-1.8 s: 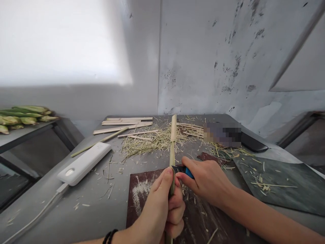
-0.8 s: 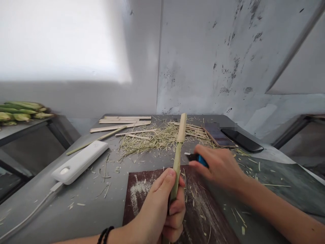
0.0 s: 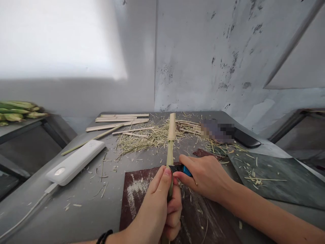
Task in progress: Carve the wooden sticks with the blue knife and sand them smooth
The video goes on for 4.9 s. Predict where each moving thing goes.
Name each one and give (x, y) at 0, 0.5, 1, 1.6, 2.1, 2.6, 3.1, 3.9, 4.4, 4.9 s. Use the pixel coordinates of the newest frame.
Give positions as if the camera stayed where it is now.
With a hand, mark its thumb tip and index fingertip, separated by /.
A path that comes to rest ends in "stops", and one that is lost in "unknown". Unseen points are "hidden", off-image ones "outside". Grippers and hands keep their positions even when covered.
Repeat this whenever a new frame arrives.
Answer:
carved bamboo stick: (170, 159) (170, 160) (170, 157) (169, 157) (170, 158) (181, 163) (183, 164) (172, 146) (180, 150) (189, 150)
blue utility knife: (187, 171) (186, 169) (185, 170) (184, 168) (184, 167) (200, 153) (202, 155) (223, 142) (228, 141) (228, 142)
left hand: (174, 164)/(174, 191) (175, 166)/(174, 195) (176, 166)/(173, 198) (177, 165)/(172, 202) (177, 167)/(174, 202) (180, 171)/(188, 189) (180, 173)/(191, 192) (171, 148)/(183, 156) (181, 155)/(186, 163) (183, 161)/(182, 173)
right hand: (174, 176)/(184, 170) (174, 173)/(183, 167) (173, 174)/(181, 168) (172, 173)/(180, 167) (174, 174)/(181, 165) (187, 162)/(194, 153) (189, 158)/(196, 153) (203, 134)/(202, 133) (217, 124)/(204, 125) (214, 124)/(209, 129)

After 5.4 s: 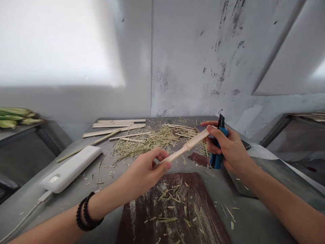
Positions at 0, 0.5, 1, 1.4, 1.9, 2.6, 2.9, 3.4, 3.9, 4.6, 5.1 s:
carved bamboo stick: (179, 152) (185, 148) (185, 146) (182, 141) (185, 143) (181, 143) (181, 140) (161, 129) (136, 128) (117, 123) (135, 128)
blue utility knife: (218, 143) (226, 138) (227, 139) (225, 139) (224, 141) (219, 143) (223, 141) (221, 146) (207, 163) (200, 165) (199, 164)
left hand: (172, 161)/(170, 165) (171, 161)/(168, 170) (169, 156)/(166, 164) (161, 149)/(162, 155) (160, 149)/(162, 154) (161, 152)/(158, 157) (157, 149)/(156, 151) (135, 126)/(136, 129) (113, 77)/(115, 91) (111, 57)/(117, 81) (147, 111)/(144, 117)
right hand: (208, 126)/(203, 125) (217, 121)/(214, 118) (220, 120)/(219, 120) (218, 118)/(216, 120) (216, 125)/(213, 119) (209, 124)/(205, 124) (213, 124)/(213, 123) (203, 132)/(208, 136) (189, 167)/(185, 170) (184, 170)/(184, 172) (184, 170)/(183, 172)

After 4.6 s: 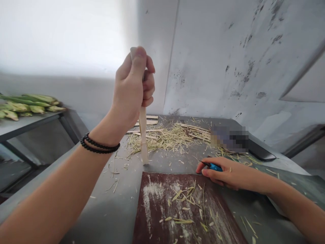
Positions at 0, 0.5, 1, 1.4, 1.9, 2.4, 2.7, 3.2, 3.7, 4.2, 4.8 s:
carved bamboo stick: (142, 115) (153, 122) (169, 126) (169, 120) (143, 114) (146, 112) (151, 113) (177, 135) (187, 167) (180, 217) (184, 204)
blue utility knife: (218, 169) (217, 168) (217, 167) (218, 168) (218, 169) (218, 169) (220, 162) (236, 147) (253, 148) (232, 174) (215, 175)
left hand: (146, 44)/(150, 70) (168, 106)/(163, 112) (183, 123)/(182, 128) (180, 105)/(178, 111) (138, 75)/(143, 77) (144, 75)/(152, 84) (138, 82)/(142, 88) (155, 126)/(155, 123) (177, 148)/(186, 164) (203, 169)/(202, 179) (192, 170)/(202, 188)
right hand: (201, 171)/(198, 173) (201, 171)/(197, 173) (201, 171)/(197, 172) (202, 172)/(198, 173) (202, 173)/(198, 173) (202, 173)/(199, 175) (200, 163)/(196, 162) (217, 150)/(219, 153) (232, 130)/(225, 132) (214, 148)/(204, 157) (200, 177)/(188, 164)

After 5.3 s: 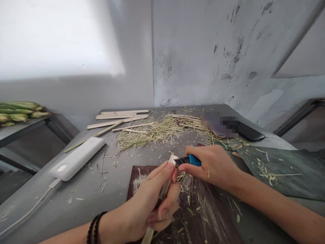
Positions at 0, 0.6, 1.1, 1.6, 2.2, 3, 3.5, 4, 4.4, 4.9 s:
carved bamboo stick: (161, 198) (163, 203) (161, 203) (167, 204) (164, 205) (167, 204) (163, 196) (164, 200) (169, 197) (168, 200)
blue utility knife: (194, 161) (205, 149) (199, 165) (223, 132) (202, 167) (205, 169) (207, 157) (199, 161) (213, 132) (203, 167)
left hand: (172, 162)/(178, 180) (178, 164)/(184, 185) (176, 165)/(181, 187) (191, 176)/(195, 207) (182, 168)/(187, 195) (185, 171)/(189, 201) (175, 160)/(183, 180) (178, 159)/(165, 192) (185, 172)/(183, 199) (177, 164)/(174, 200)
right hand: (178, 169)/(191, 166) (192, 151)/(196, 153) (183, 173)/(195, 168) (209, 128)/(216, 136) (188, 170)/(196, 166) (193, 176)/(200, 170) (191, 158)/(199, 160) (183, 169)/(195, 163) (202, 128)/(207, 135) (186, 171)/(201, 173)

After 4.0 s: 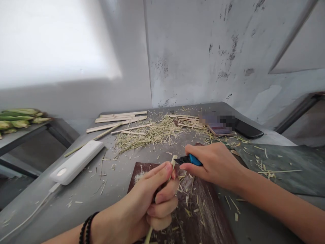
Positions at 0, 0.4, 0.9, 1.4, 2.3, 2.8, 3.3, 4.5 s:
carved bamboo stick: (159, 200) (163, 197) (162, 200) (162, 199) (167, 209) (172, 213) (187, 225) (164, 213)
blue utility knife: (194, 161) (209, 131) (198, 166) (198, 168) (202, 159) (201, 175) (202, 149) (201, 156)
left hand: (173, 160)/(160, 192) (179, 172)/(177, 199) (172, 164)/(168, 200) (174, 163)/(163, 210) (185, 177)/(190, 204) (187, 181)/(190, 208) (215, 213)/outside (179, 175)/(183, 192)
right hand: (178, 169)/(191, 163) (197, 127)/(203, 134) (181, 171)/(197, 172) (180, 174)/(196, 174) (188, 162)/(194, 165) (193, 165)/(211, 177) (195, 140)/(210, 156) (194, 145)/(206, 164)

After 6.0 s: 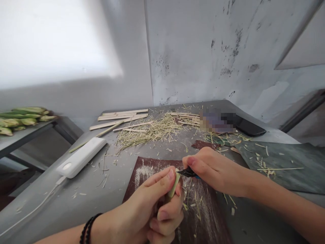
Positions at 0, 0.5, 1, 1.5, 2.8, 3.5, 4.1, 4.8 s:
carved bamboo stick: (167, 199) (167, 201) (166, 201) (165, 203) (156, 205) (157, 201) (172, 213) (160, 192)
blue utility knife: (192, 174) (189, 180) (189, 176) (197, 139) (186, 159) (190, 159) (212, 122) (187, 156)
left hand: (175, 170)/(163, 215) (174, 171)/(167, 212) (171, 168)/(170, 200) (180, 170)/(175, 203) (173, 162)/(171, 177) (175, 163)/(176, 180) (181, 172)/(187, 185) (172, 158)/(173, 168)
right hand: (183, 161)/(200, 177) (183, 167)/(200, 180) (184, 166)/(197, 182) (193, 129)/(202, 146) (174, 162)/(180, 160) (178, 162)/(187, 164) (195, 127)/(201, 130) (177, 158)/(182, 158)

